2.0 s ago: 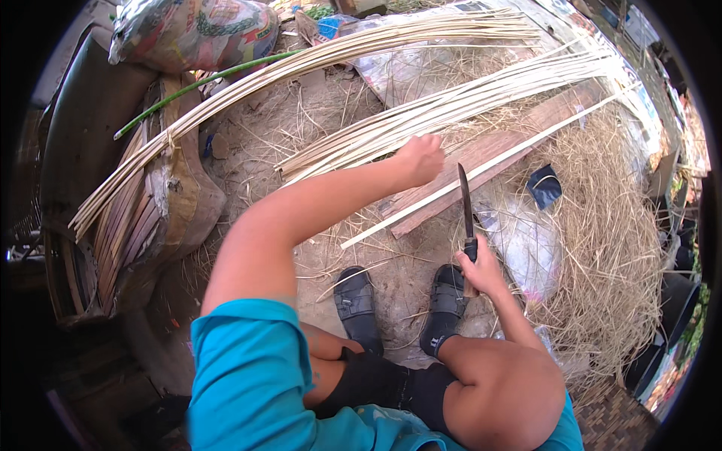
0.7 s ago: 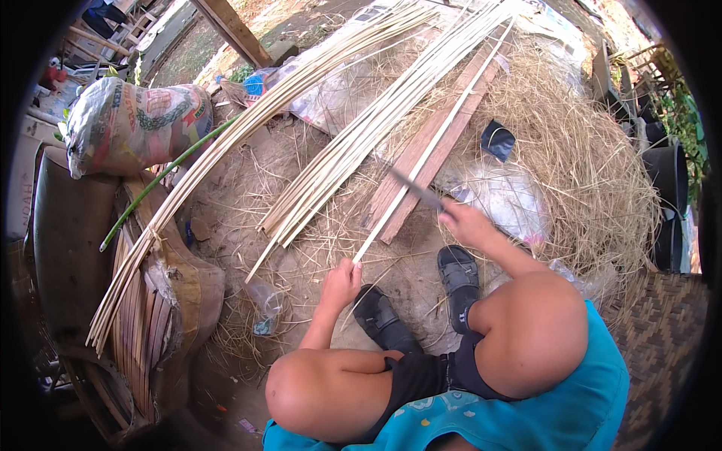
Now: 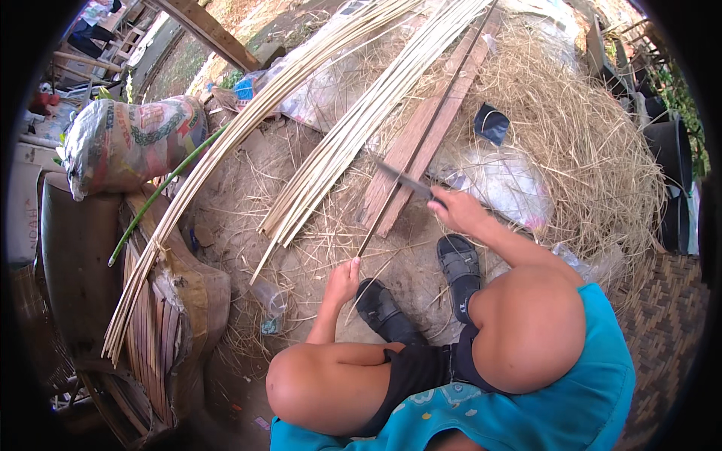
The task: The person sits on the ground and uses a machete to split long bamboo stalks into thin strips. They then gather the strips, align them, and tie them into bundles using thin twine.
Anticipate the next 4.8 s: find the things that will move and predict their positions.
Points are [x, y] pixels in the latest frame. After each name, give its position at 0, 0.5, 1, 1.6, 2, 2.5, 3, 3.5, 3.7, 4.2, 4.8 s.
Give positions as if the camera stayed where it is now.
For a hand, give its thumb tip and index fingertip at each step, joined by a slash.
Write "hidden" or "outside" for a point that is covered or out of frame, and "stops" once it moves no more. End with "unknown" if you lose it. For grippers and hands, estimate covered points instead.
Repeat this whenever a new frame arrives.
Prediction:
machete with black handle: [411, 184] [389, 248] [385, 243] [390, 224] [418, 185] [476, 109] [439, 147] [456, 129] [464, 118] [430, 156] [379, 257]
thin bamboo strip: [422, 142] [426, 147] [423, 148] [429, 141] [415, 159] [403, 179] [413, 161] [409, 174] [404, 183] stops
left hand: [356, 259]/[354, 271] [362, 265]/[355, 271] [346, 283]/[345, 297] [352, 271]/[355, 283] [344, 284]/[342, 295] [323, 310]/[321, 319] [347, 264]/[346, 275] [326, 297]/[325, 314] [319, 306]/[318, 325] [349, 278]/[345, 287] [339, 290]/[339, 303]
right hand: [436, 202]/[437, 187] [438, 208]/[439, 193] [440, 197]/[440, 182] [426, 219]/[426, 204] [447, 213]/[443, 198] [486, 138]/[492, 139] [461, 165]/[465, 159] [466, 157]/[471, 148] [479, 131]/[487, 125] [455, 179]/[457, 168] [426, 215]/[428, 200]

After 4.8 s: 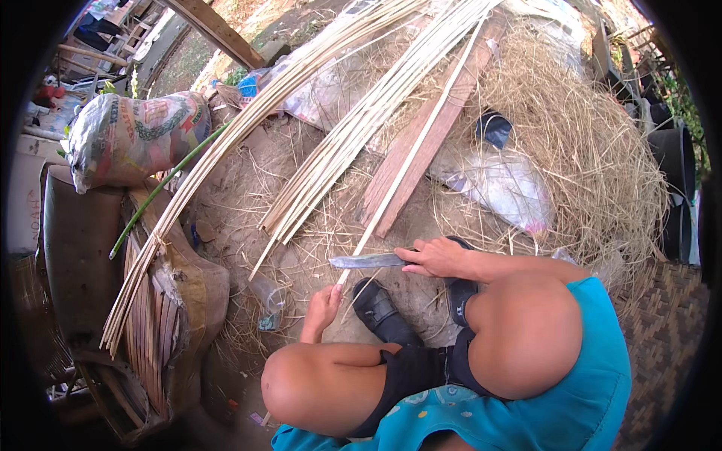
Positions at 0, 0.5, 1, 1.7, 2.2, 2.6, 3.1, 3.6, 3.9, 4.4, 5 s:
machete with black handle: [375, 260] [434, 150] [487, 102] [384, 241] [486, 105] [454, 134] [421, 165] [449, 140] [444, 128] [487, 108] [447, 139]
thin bamboo strip: [395, 186] [391, 199] [369, 232] [379, 210] [369, 231] [373, 232] [367, 243] [372, 240] [360, 258] [354, 267] [344, 279]
left hand: [335, 293]/[336, 306] [338, 285]/[339, 297] [309, 323]/[307, 337] [352, 256]/[349, 269] [329, 305]/[328, 316] [347, 284]/[338, 291] [330, 298]/[331, 313] [349, 273]/[350, 284] [330, 307]/[330, 315] [342, 286]/[339, 292] [331, 299]/[330, 311]
right hand: [422, 218]/[423, 204] [439, 196]/[440, 182] [499, 130]/[503, 130] [436, 201]/[438, 187] [483, 134]/[490, 134] [460, 168]/[464, 160] [444, 184]/[448, 171] [456, 173]/[462, 166] [461, 154]/[467, 146] [486, 139]/[493, 138] [463, 167]/[468, 160]

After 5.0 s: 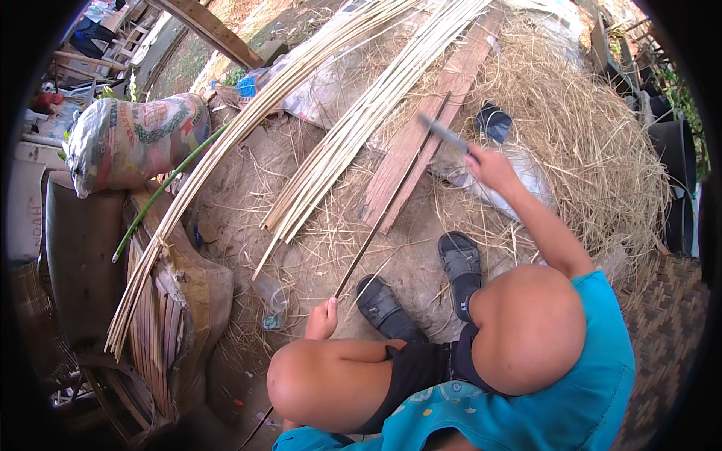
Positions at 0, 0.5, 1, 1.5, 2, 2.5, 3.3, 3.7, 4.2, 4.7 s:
machete with black handle: [447, 135] [405, 194] [396, 196] [429, 154] [438, 153] [440, 165] [436, 166] [442, 163] [430, 181] [374, 224]
thin bamboo strip: [347, 277] [351, 264] [347, 281] [354, 262] [347, 301] [353, 291] [338, 306] [329, 316] stops
thin bamboo strip: [350, 143] [350, 143] [350, 143] [350, 143] [350, 143] [350, 143] [350, 143] [347, 135] [301, 68] [423, 119]
left hand: [335, 297]/[334, 309] [352, 269]/[343, 275] [347, 280]/[347, 294] [357, 261]/[358, 269] [315, 336]/[310, 333] [360, 228]/[346, 232] [330, 328]/[319, 325] [317, 180]/[313, 183] [275, 118]/[265, 122] [427, 121]/[423, 131]
right hand: [464, 163]/[469, 156] [437, 210]/[436, 195] [424, 228]/[422, 210] [455, 166]/[461, 158] [455, 180]/[460, 165] [456, 192]/[459, 178] [456, 192]/[457, 179] [457, 192]/[460, 181] [449, 217]/[454, 198] [425, 250]/[417, 241]

